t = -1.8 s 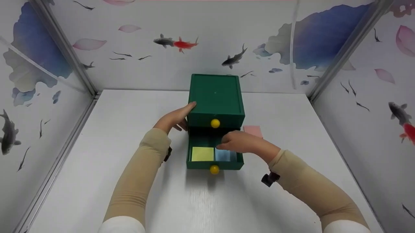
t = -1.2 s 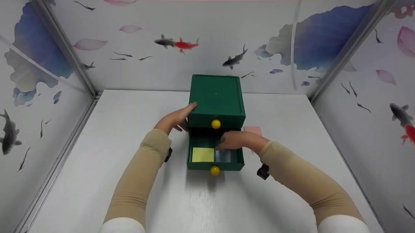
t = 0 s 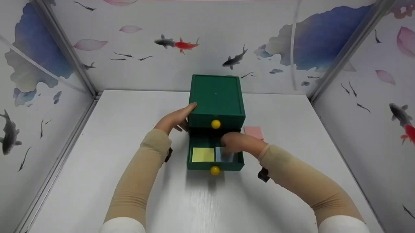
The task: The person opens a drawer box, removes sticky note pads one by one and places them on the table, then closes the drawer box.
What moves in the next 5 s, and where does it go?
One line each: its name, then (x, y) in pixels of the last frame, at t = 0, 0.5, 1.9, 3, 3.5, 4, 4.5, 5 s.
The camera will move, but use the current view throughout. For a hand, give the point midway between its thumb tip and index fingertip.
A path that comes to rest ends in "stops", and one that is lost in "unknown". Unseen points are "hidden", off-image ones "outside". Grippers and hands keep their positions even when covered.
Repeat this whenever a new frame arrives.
blue sticky note pad: (225, 155) (226, 155) (252, 145) (276, 151) (278, 144) (278, 138) (276, 135) (276, 133)
right hand: (227, 154) (232, 154) (259, 141) (280, 145) (284, 137) (286, 132) (285, 130) (284, 130)

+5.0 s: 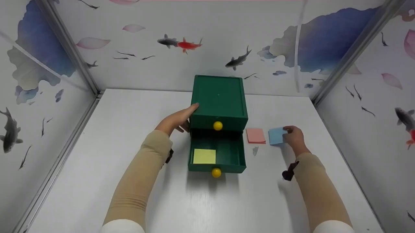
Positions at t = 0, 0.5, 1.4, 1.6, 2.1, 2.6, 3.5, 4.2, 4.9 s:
right hand: (286, 132) (286, 135) (284, 135) (284, 136) (282, 135) (278, 133) (255, 136) (233, 141) (216, 145)

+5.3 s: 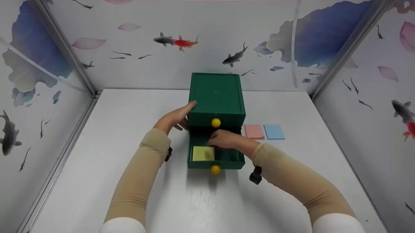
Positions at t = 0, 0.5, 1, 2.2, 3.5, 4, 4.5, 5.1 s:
yellow sticky note pad: (204, 153) (204, 153) (203, 153) (215, 150) (254, 144) (260, 148) stops
right hand: (211, 145) (208, 146) (208, 149) (223, 144) (261, 136) (266, 140) (267, 145) (264, 143)

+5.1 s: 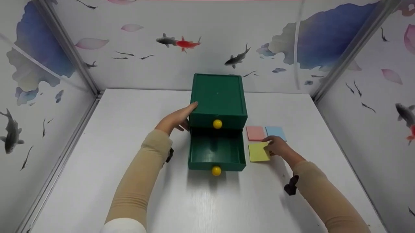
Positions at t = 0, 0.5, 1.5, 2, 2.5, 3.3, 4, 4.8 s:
right hand: (265, 145) (269, 144) (270, 144) (270, 145) (265, 145) (253, 156) (243, 168) (240, 160)

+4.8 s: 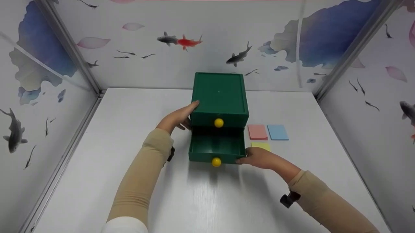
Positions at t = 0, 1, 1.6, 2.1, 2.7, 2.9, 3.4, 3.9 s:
green drawer with yellow knob: (217, 149) (217, 138) (218, 133) stops
right hand: (241, 159) (240, 146) (239, 141) (239, 139) (237, 139) (236, 140) (226, 145) (220, 146)

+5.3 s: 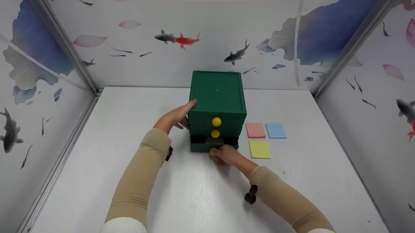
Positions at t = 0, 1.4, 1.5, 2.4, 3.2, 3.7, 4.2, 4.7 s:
green drawer with yellow knob: (214, 144) (214, 154) (214, 154) (215, 159) stops
right hand: (217, 155) (217, 171) (218, 172) (220, 179) (222, 158) (223, 148) (220, 148) (219, 151)

